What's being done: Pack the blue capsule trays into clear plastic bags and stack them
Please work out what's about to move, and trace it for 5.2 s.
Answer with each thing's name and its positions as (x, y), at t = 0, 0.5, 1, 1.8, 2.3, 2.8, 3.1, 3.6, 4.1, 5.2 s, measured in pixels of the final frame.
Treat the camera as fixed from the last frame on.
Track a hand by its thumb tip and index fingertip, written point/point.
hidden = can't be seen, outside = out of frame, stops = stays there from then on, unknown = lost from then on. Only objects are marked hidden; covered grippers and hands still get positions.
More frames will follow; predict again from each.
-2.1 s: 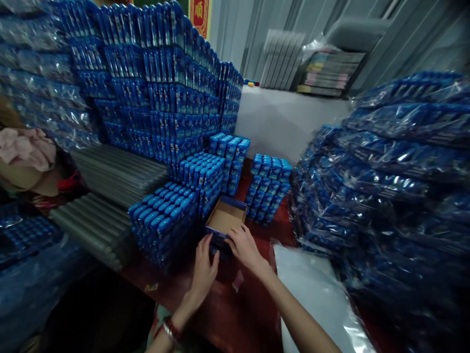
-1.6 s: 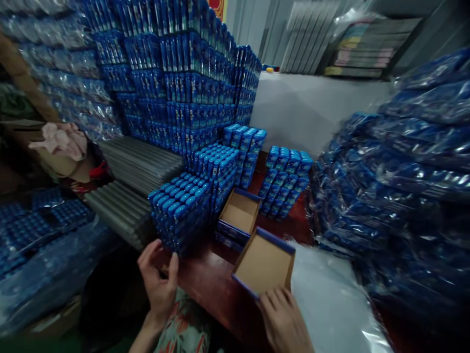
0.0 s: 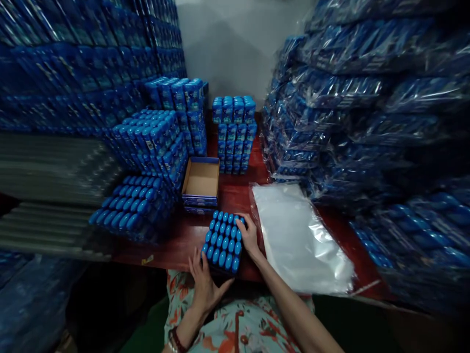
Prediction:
blue cardboard tray: (222, 267) (227, 258) (244, 262) (244, 264) (244, 264) (244, 264) (244, 264) (244, 264) (244, 284) (242, 277)
block of blue capsules: (224, 241) (226, 239) (241, 248) (247, 252) (247, 252) (247, 252) (247, 252) (247, 252) (242, 273) (241, 267)
clear plastic bag: (297, 235) (297, 235) (297, 235) (297, 235) (302, 239) (302, 238) (297, 238) (241, 189) (235, 213) (237, 214)
left hand: (229, 273)/(203, 250) (222, 236)/(211, 219) (235, 252)/(221, 232) (284, 254)/(289, 227) (284, 227)/(289, 232) (289, 227)/(286, 221) (272, 216)/(271, 215) (213, 210)/(211, 207) (217, 234)/(219, 239) (218, 238)/(218, 243)
right hand: (238, 218)/(235, 214) (225, 227)/(232, 212) (282, 245)/(282, 234) (294, 232)/(291, 240) (307, 228)/(301, 223) (292, 218)/(289, 218) (292, 217)/(292, 216) (272, 212)/(267, 210) (253, 228)/(247, 227) (259, 240)/(256, 241)

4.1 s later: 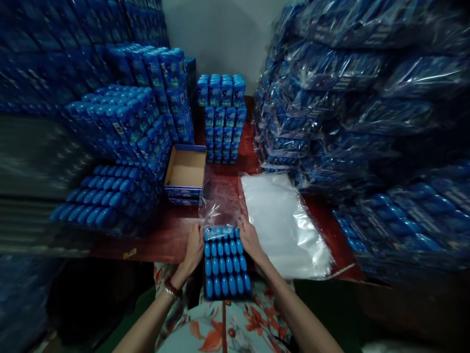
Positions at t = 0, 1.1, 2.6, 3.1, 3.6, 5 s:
blue cardboard tray: (227, 275) (225, 268) (217, 254) (217, 254) (217, 254) (212, 222)
block of blue capsules: (226, 263) (225, 258) (218, 243) (218, 243) (217, 242) (207, 204)
clear plastic bag: (222, 204) (224, 205) (223, 237) (216, 243) (218, 235) (210, 210)
left hand: (202, 226)/(205, 231) (203, 229)/(204, 234) (195, 263)/(191, 273) (189, 270)/(184, 246) (180, 268)/(199, 253) (203, 182)/(205, 180)
right hand: (240, 219)/(233, 218) (245, 230)/(242, 231) (266, 245)/(268, 256) (243, 292)/(240, 273) (218, 279)/(220, 287) (216, 191)/(214, 174)

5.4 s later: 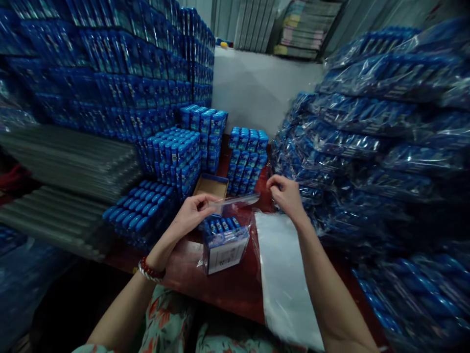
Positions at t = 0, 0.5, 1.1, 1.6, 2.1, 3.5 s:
clear plastic bag: (228, 233) (225, 236) (219, 239) (220, 236) (219, 232) (223, 242)
left hand: (219, 207)/(220, 203) (214, 213)/(208, 208) (195, 208)/(204, 208) (204, 214)/(212, 218) (193, 207)/(203, 206) (202, 266)/(216, 260)
right hand: (269, 187)/(262, 188) (228, 191)/(230, 198) (206, 209)/(197, 206) (226, 184)/(222, 185) unknown

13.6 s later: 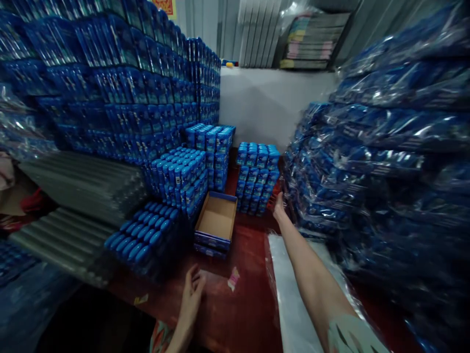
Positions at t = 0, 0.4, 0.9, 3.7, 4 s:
blue cardboard tray: (217, 220) (217, 220) (219, 219) (233, 316) (233, 316)
left hand: (206, 271)/(199, 263) (210, 255)/(194, 240) (203, 229)/(198, 231) (108, 242)/(117, 234) unknown

